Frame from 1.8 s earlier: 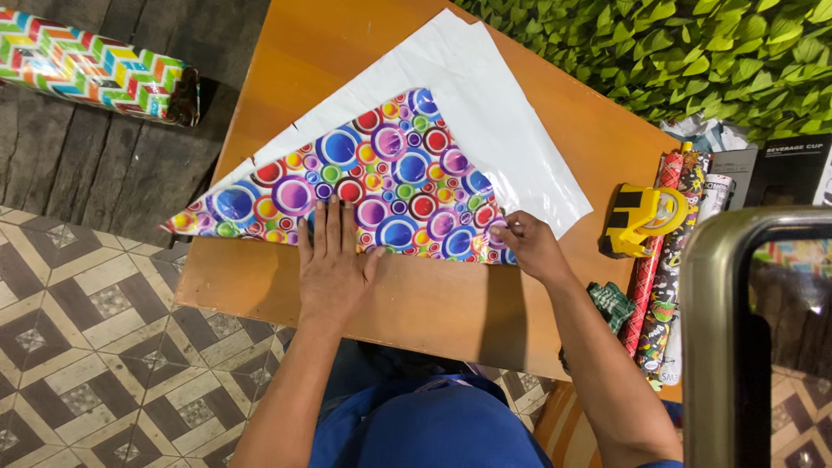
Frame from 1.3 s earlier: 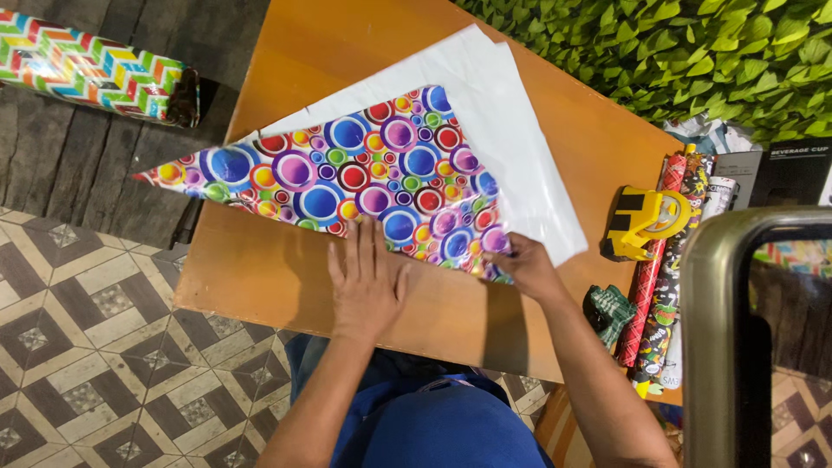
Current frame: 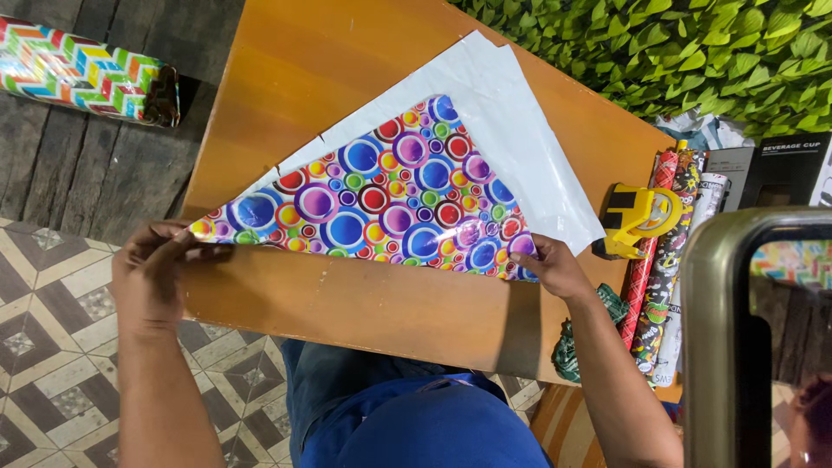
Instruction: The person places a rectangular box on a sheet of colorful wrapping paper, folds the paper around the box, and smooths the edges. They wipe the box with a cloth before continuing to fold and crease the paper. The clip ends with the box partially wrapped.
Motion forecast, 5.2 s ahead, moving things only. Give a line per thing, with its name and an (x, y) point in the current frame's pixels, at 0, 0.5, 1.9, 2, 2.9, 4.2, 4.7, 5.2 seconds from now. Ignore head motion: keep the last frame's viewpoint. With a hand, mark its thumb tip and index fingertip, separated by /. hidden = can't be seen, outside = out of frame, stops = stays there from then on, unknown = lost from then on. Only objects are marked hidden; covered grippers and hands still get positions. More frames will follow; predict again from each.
left hand: (180, 238)/(179, 236) (200, 250)/(171, 231) (185, 252)/(169, 243) (184, 253)/(166, 244) (187, 253)/(172, 247) (300, 275)/(250, 245) (255, 266)/(197, 241) (366, 311)/(356, 264)
right hand: (514, 257)/(509, 249) (521, 239)/(509, 244) (505, 267)/(500, 262) (506, 263)/(501, 262) (493, 288)/(508, 251) (387, 304)/(397, 263) stops

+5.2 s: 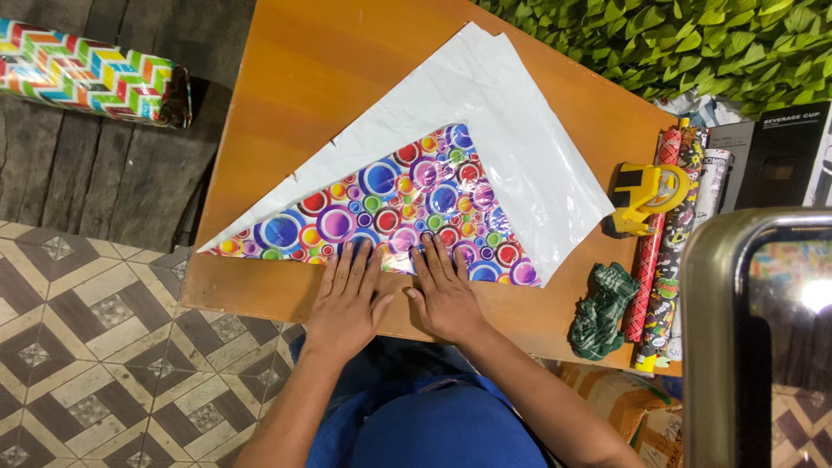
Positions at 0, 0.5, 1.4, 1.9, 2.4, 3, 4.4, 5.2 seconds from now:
circle-patterned wrapping paper sheet: (425, 175) (430, 176) (424, 178) (424, 182) (423, 182) (409, 164) (371, 150) (359, 146)
left hand: (389, 297)/(377, 252) (392, 296)/(371, 250) (268, 282)/(231, 236) (295, 290)/(269, 244) (300, 292)/(263, 244) (376, 290)/(350, 246) (402, 289)/(398, 245) (409, 286)/(416, 249)
right hand: (409, 291)/(417, 250) (467, 281)/(495, 245) (449, 292)/(475, 254) (447, 292)/(476, 256) (500, 294)/(528, 267) (453, 312)/(471, 282) (425, 321)/(414, 294) (450, 274)/(473, 237)

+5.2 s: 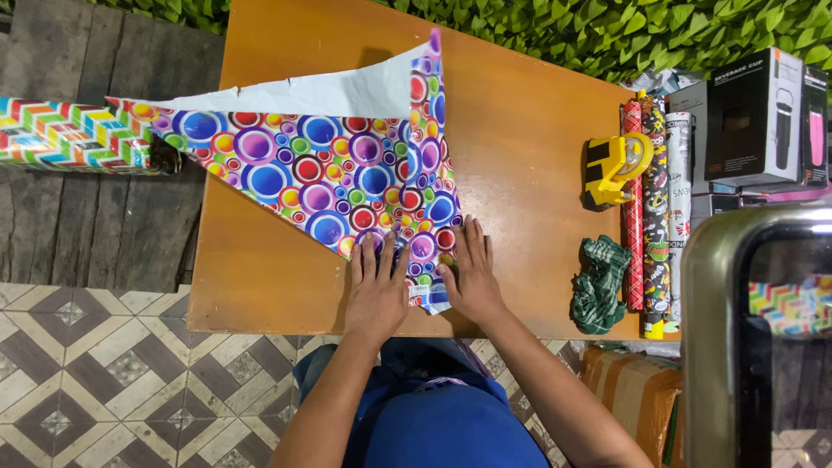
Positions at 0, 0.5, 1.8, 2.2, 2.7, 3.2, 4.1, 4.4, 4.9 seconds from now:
circle-patterned wrapping paper sheet: (341, 159) (337, 160) (403, 173) (404, 171) (404, 171) (402, 176) (414, 162) (415, 163) (415, 187)
left hand: (405, 282)/(405, 245) (405, 281)/(396, 242) (419, 290)/(414, 246) (430, 288)/(406, 248) (429, 289)/(406, 248) (427, 290)/(404, 248) (418, 273)/(403, 229) (417, 275)/(404, 229) (409, 305)/(387, 263)
right hand: (442, 265)/(457, 227) (434, 247)/(453, 208) (459, 220)/(463, 178) (442, 261)/(433, 216) (503, 168)/(523, 132) (471, 205)/(492, 166) (417, 378)/(411, 331) (444, 332)/(443, 290) (421, 318)/(425, 272)

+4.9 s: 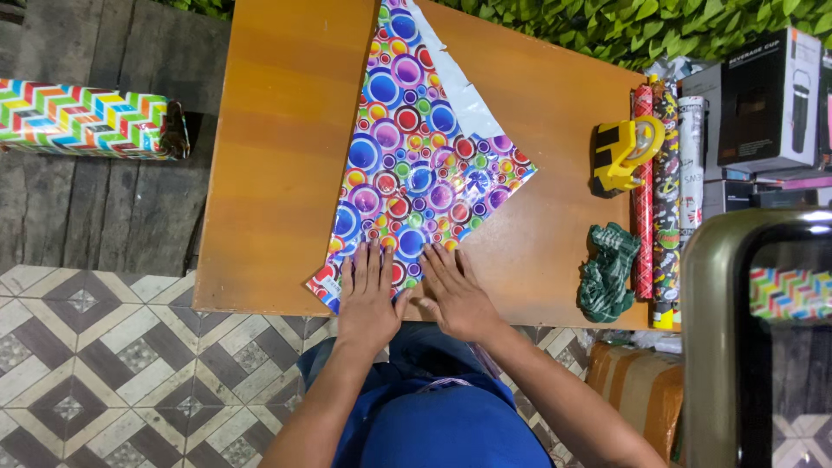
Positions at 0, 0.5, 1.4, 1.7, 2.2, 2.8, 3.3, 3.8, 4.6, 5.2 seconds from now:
circle-patterned wrapping paper sheet: (416, 166) (413, 165) (408, 163) (411, 164) (406, 176) (457, 164) (447, 143) (462, 140) (440, 129) (440, 129)
black and white beverage cup box: (793, 196) (793, 196) (793, 196) (793, 196) (793, 196) (793, 196) (793, 196) (793, 196) (793, 196) (800, 247)
left hand: (411, 287)/(388, 244) (403, 288)/(382, 244) (350, 273)/(296, 232) (337, 266)/(296, 236) (382, 343)/(393, 331) (451, 342)/(436, 292) (431, 310)/(416, 268) (491, 287)/(475, 253) (766, 236)/(763, 199) (796, 223)/(779, 190)
right hand: (423, 300)/(427, 253) (508, 212)/(514, 182) (511, 214)/(527, 189) (495, 256)/(522, 230) (513, 284)/(513, 266) (532, 263)/(550, 263) (492, 263)/(512, 226) (754, 264)/(788, 259) (781, 337)/outside (807, 306)/(779, 293)

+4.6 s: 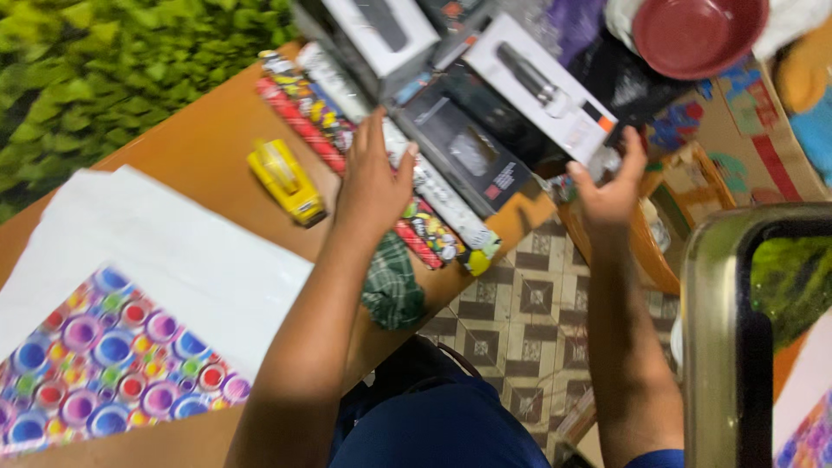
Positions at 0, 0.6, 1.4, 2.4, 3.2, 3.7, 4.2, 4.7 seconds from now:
black and white beverage cup box: (530, 94) (489, 85) (326, 251) (135, 336) outside outside outside outside
green checked cloth: (391, 283) (391, 283) (391, 283) (322, 260) (194, 423) outside outside outside
left hand: (414, 147)/(379, 107) (448, 82)/(415, 49) (226, 296)/(221, 266) (227, 384)/(134, 397) outside outside outside outside
right hand: (576, 169)/(629, 132) (558, 134)/(541, 125) (407, 300)/(430, 223) (311, 300)/(311, 268) outside outside outside outside

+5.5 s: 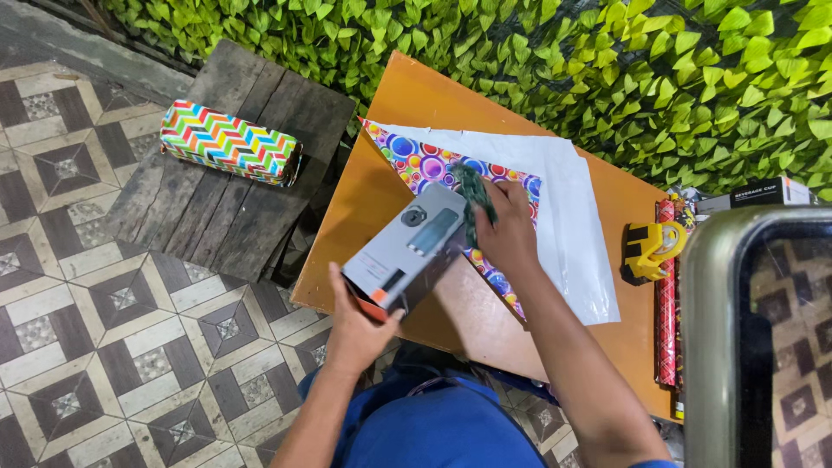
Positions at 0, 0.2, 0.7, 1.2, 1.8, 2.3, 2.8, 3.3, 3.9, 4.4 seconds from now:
black and white beverage cup box: (407, 252) (395, 271) (400, 265) (401, 259) (396, 257) (392, 250) (395, 258) stops
green checked cloth: (473, 198) (420, 247) (369, 260) (362, 263) (382, 230) (362, 250) (443, 219) (429, 219) (355, 255) (464, 220)
left hand: (397, 311)/(330, 264) (354, 289)/(322, 259) (372, 314)/(321, 256) (371, 311)/(331, 253) (372, 308)/(321, 254) (357, 287)/(304, 252) (367, 312)/(320, 252) (368, 311)/(317, 250) (359, 321)/(313, 253) (364, 305)/(322, 239)
right hand: (478, 211)/(483, 183) (417, 291)/(412, 251) (388, 299)/(374, 262) (387, 296)/(372, 269) (401, 275)/(386, 247) (380, 299)/(369, 263) (446, 250)/(443, 217) (434, 255)/(428, 225) (363, 306)/(343, 274) (465, 251)/(463, 221)

